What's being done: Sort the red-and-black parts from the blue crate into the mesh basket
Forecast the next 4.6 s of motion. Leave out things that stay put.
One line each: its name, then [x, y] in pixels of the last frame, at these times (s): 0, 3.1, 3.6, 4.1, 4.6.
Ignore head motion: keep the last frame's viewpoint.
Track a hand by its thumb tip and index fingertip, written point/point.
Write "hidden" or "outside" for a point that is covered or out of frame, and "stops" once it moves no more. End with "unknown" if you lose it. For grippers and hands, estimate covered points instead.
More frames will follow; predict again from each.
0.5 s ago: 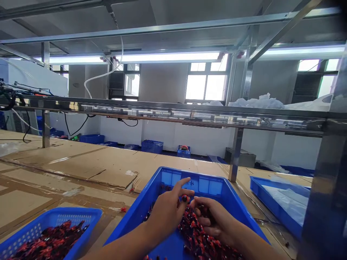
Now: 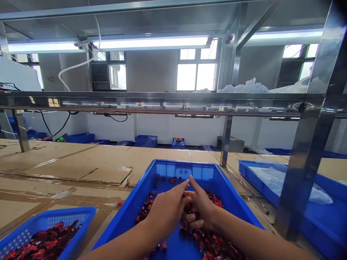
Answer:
handful of red-and-black parts: hidden hidden [177, 198] [171, 200] [171, 193]
right hand: [188, 177]/[183, 199] outside unknown

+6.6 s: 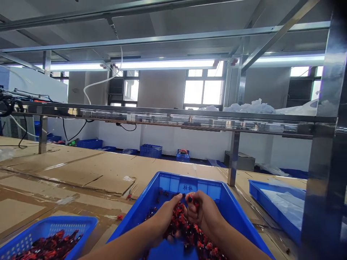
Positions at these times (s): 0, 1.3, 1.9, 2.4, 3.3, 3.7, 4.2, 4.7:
handful of red-and-black parts: [178, 215] [177, 212] [175, 210] [176, 209] [182, 207] [179, 208] stops
left hand: [182, 193]/[191, 218] [179, 191]/[184, 215] [180, 190]/[184, 213] [179, 191]/[184, 211] [187, 193]/[183, 204] [181, 188]/[182, 202] [175, 181]/[182, 207] [177, 185]/[183, 209]
right hand: [192, 196]/[189, 200] [177, 211]/[176, 206] [180, 208]/[183, 208] [179, 211]/[182, 212] [187, 202]/[185, 201] [184, 201]/[180, 196] [184, 200]/[182, 197] [182, 197]/[185, 203]

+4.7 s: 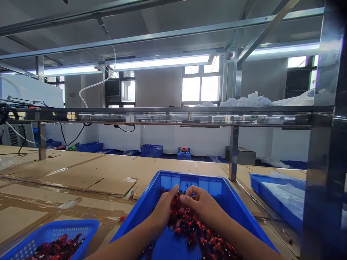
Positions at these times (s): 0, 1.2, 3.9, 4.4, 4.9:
handful of red-and-black parts: [177, 207] [180, 215] hidden hidden hidden
right hand: [182, 195]/[185, 201] [181, 201]/[178, 200] outside [103, 213]/[113, 208] [174, 203]/[176, 203]

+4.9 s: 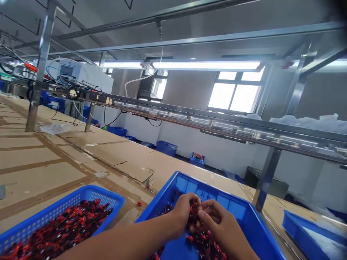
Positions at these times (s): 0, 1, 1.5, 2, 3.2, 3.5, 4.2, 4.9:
handful of red-and-black parts: [194, 212] [194, 216] [195, 216] [202, 226] [195, 219] [197, 221] [202, 226] [199, 223]
left hand: [197, 199]/[199, 206] [197, 196]/[200, 208] [197, 194]/[198, 209] [202, 199]/[201, 217] [197, 196]/[200, 215] unknown
right hand: [198, 210]/[198, 210] [206, 217]/[202, 208] [209, 215]/[203, 216] [200, 240]/[202, 236] [221, 198]/[218, 211] [204, 222]/[204, 218] [208, 211]/[216, 219] [207, 215]/[211, 214]

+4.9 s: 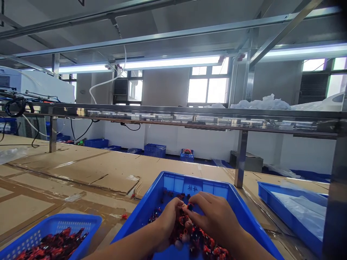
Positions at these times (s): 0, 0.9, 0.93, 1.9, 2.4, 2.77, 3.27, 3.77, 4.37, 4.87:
handful of red-and-black parts: [182, 220] [182, 215] [182, 215] [175, 215] [182, 215] [181, 220] [180, 219] [179, 231] [205, 201] [206, 206]
left hand: [186, 200]/[189, 217] [187, 190]/[186, 202] [187, 190]/[186, 202] [182, 198]/[187, 192] [186, 196]/[190, 215] [188, 203]/[190, 213] [187, 200]/[187, 211] [192, 214]/[191, 228] [186, 206]/[190, 225] [200, 213]/[198, 208]
right hand: [186, 209]/[191, 207] [189, 205]/[184, 192] [189, 207]/[183, 193] [186, 212]/[179, 198] [186, 210]/[190, 209] [194, 195]/[195, 200] [184, 223]/[177, 220] [188, 236]/[183, 241] [199, 192]/[199, 200] [200, 190]/[200, 200]

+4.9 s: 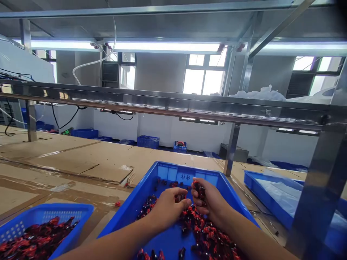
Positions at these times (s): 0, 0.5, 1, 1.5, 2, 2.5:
handful of red-and-black parts: [200, 191] [201, 193] [189, 193] [195, 191] [194, 193] [198, 184]
left hand: [193, 198]/[191, 194] [190, 191]/[188, 173] [183, 196]/[184, 175] [191, 215]/[194, 215] [190, 186]/[189, 183] [182, 179]/[184, 180]
right hand: [194, 178]/[194, 186] [197, 176]/[194, 183] [182, 194]/[180, 189] [185, 187]/[184, 184] [189, 178]/[186, 183] [185, 183]/[182, 177]

